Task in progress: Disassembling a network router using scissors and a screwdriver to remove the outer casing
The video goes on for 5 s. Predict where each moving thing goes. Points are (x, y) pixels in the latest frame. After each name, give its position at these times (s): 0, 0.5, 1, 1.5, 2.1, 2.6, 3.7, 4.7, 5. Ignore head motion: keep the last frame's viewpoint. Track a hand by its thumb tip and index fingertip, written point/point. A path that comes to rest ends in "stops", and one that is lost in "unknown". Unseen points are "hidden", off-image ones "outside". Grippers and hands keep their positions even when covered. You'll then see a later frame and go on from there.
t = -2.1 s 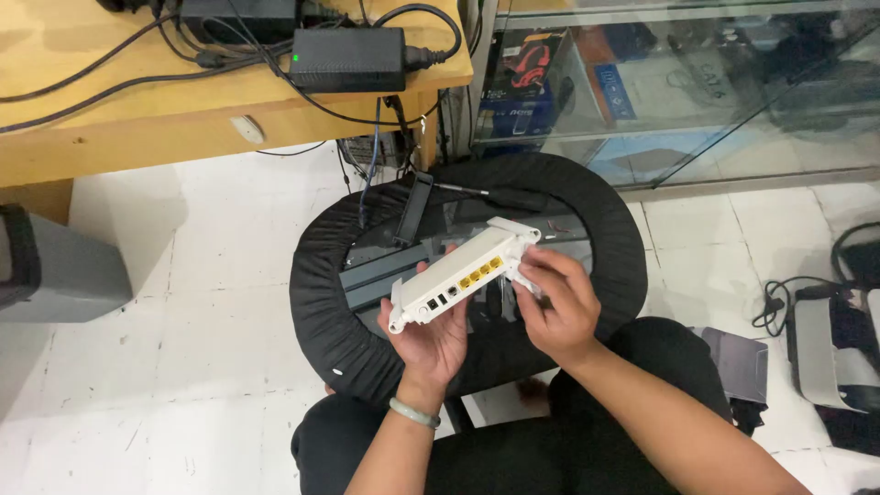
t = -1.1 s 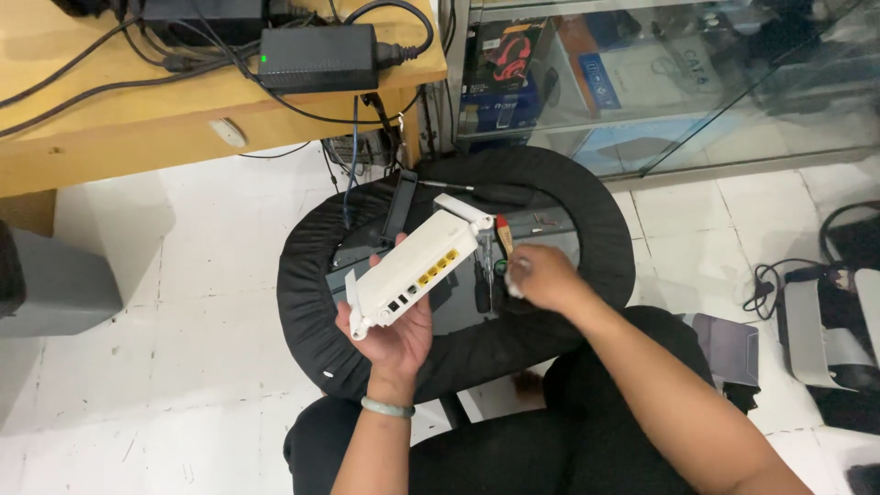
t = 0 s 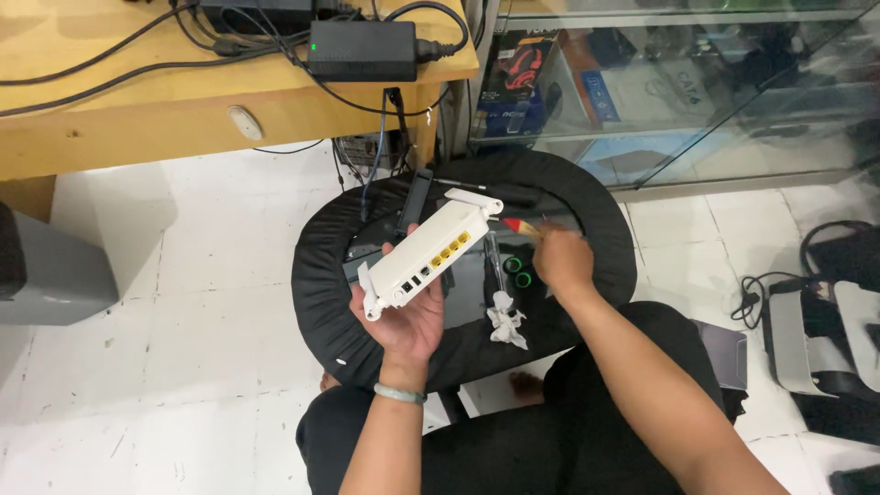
green and black scissors: (516, 267) (509, 265) (538, 220) (566, 265) (548, 242) (544, 237) (476, 298) (499, 308) (498, 307)
left hand: (356, 288)/(385, 244) (350, 285)/(386, 242) (351, 283)/(385, 242) (378, 284)/(392, 237) (373, 281)/(389, 236) (373, 282)/(389, 237) (356, 283)/(368, 238) (364, 283)/(372, 236) (367, 286)/(374, 237)
right hand: (538, 244)/(548, 240) (524, 280)/(512, 266) (537, 229)/(540, 218) (562, 280)/(573, 260) (519, 286)/(543, 255) (532, 284)/(533, 272) (483, 337)/(477, 296) (520, 327)/(493, 337) (522, 319)/(496, 340)

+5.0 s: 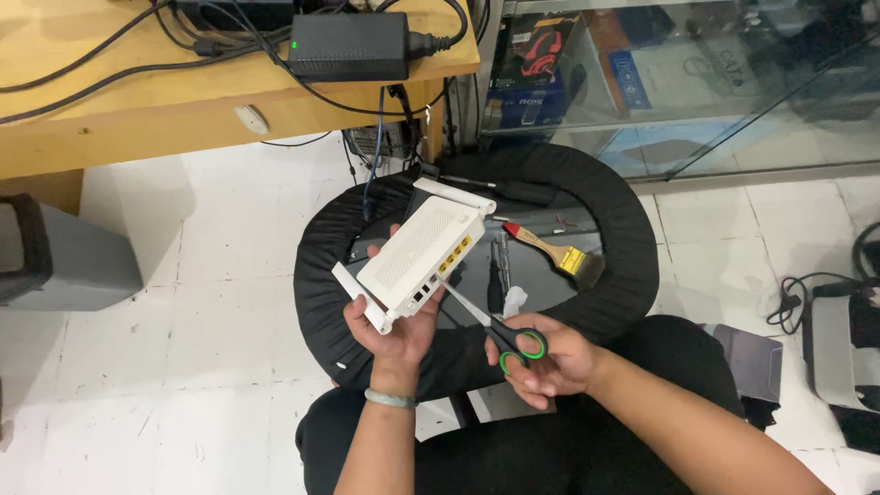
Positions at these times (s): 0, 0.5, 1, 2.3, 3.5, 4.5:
white network router: (419, 253) (420, 253) (422, 254) (419, 256) (416, 255) (396, 256)
green and black scissors: (495, 325) (502, 321) (501, 318) (500, 316) (526, 276) (516, 285)
left hand: (359, 297)/(368, 244) (364, 298)/(376, 251) (374, 303)/(376, 253) (357, 289)/(379, 250) (359, 289)/(373, 239) (322, 288)/(357, 246)
right hand: (520, 337)/(493, 357) (535, 330)/(508, 366) (528, 321)/(502, 358) (532, 331)/(497, 363) (534, 301)/(525, 270) (540, 258)/(540, 249)

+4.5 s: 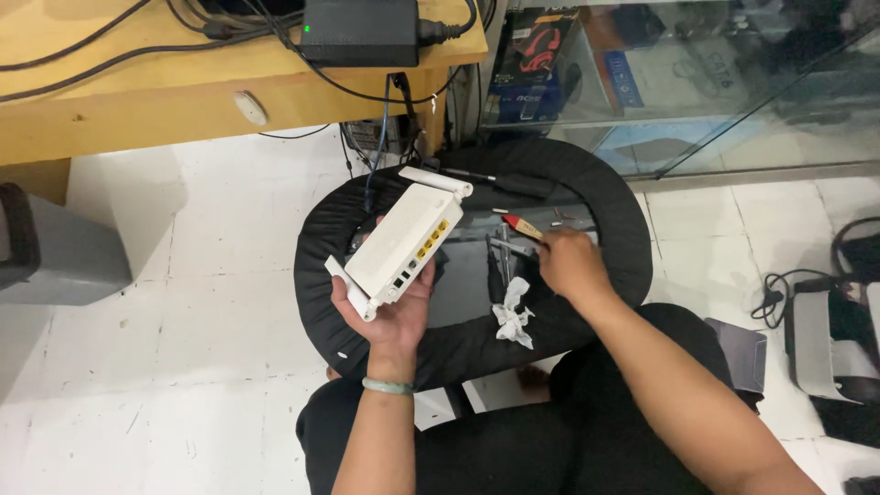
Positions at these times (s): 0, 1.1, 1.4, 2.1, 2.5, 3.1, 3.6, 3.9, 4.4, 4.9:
white network router: (403, 243) (428, 243) (450, 248) (460, 247) (463, 247) (463, 249) stops
clear-handled tester screwdriver: (505, 252) (549, 239) (553, 246) (544, 255) (556, 240) (553, 257) (542, 275) (535, 278) (533, 293) (523, 295)
left hand: (330, 274)/(364, 234) (353, 269)/(398, 234) (372, 264)/(422, 237) (375, 271)/(426, 239) (382, 269)/(429, 239) (376, 270)/(431, 239) stops
right hand: (540, 250)/(540, 241) (558, 237)/(564, 225) (570, 247)/(569, 228) (529, 258)/(540, 239) (540, 243)/(540, 231) (529, 258)/(537, 239) (522, 271)/(524, 257) (517, 275)/(520, 261) (515, 288)/(518, 279) (508, 289)/(506, 276)

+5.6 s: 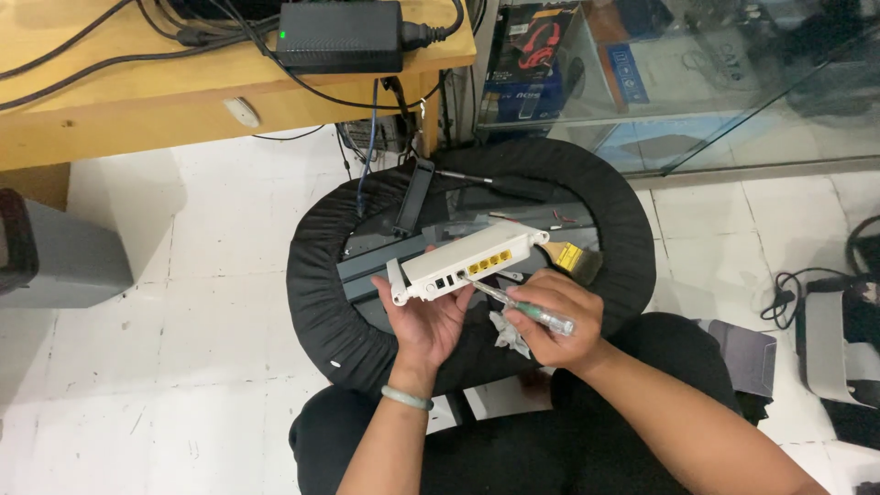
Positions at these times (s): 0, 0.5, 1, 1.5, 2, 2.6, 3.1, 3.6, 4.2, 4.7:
clear-handled tester screwdriver: (524, 308) (522, 309) (527, 307) (522, 306) (524, 311) (536, 300) (546, 293) (555, 287) (552, 293) (566, 282)
left hand: (370, 280)/(434, 245) (371, 279)/(432, 245) (388, 276)/(433, 245) (403, 279)/(434, 240) (388, 279)/(422, 242) (384, 278)/(427, 243) (392, 278)/(429, 243) (377, 278)/(423, 243) stops
right hand: (505, 306)/(509, 293) (503, 305)/(504, 294) (502, 304)/(508, 291) (494, 302)/(506, 291) (499, 308)/(508, 296) (514, 299)/(523, 284) (522, 292)/(533, 283) (531, 288)/(543, 275) (526, 290)/(537, 277) (542, 280)/(556, 268)

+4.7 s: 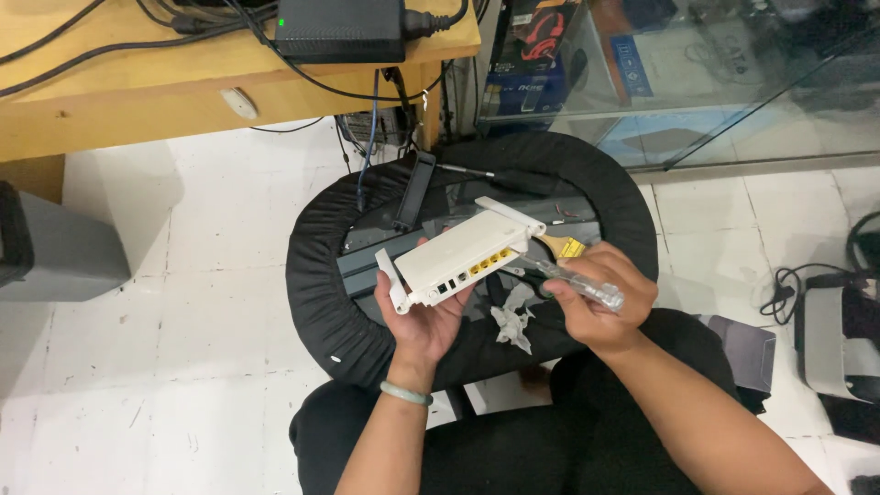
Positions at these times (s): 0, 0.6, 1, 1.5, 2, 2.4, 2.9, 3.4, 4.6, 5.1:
clear-handled tester screwdriver: (569, 278) (567, 277) (572, 275) (530, 314) (524, 299) (512, 308) (526, 307) (533, 306) (523, 311) (518, 304)
left hand: (376, 272)/(425, 238) (385, 272)/(426, 235) (389, 275)/(425, 235) (384, 273)/(427, 238) (398, 271)/(436, 237) (390, 270)/(427, 239) (389, 269)/(428, 237) stops
right hand: (545, 276)/(560, 264) (543, 274)/(554, 266) (548, 272)/(558, 267) (501, 317)/(512, 299) (494, 302)/(507, 287) (485, 303)/(487, 291) (502, 307)/(504, 290) (508, 306)/(516, 290) (498, 312)/(506, 295) (494, 312)/(510, 288)

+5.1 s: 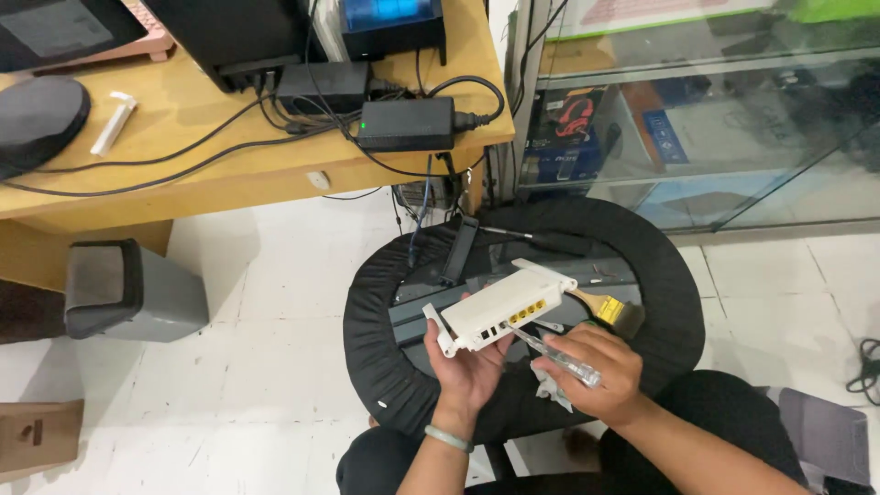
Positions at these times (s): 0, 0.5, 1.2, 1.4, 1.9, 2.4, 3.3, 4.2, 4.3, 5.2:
clear-handled tester screwdriver: (555, 355) (555, 360) (554, 370) (553, 368) (549, 379) (561, 364) (559, 366) (567, 357) (572, 374) (515, 401)
right hand: (533, 362)/(547, 339) (536, 363)/(543, 342) (538, 372)/(543, 354) (537, 371)/(540, 352) (528, 377)/(531, 361) (539, 360)/(540, 349) (538, 365)/(540, 352) (545, 359)/(550, 345) (549, 375)/(550, 362) (515, 385)/(516, 375)

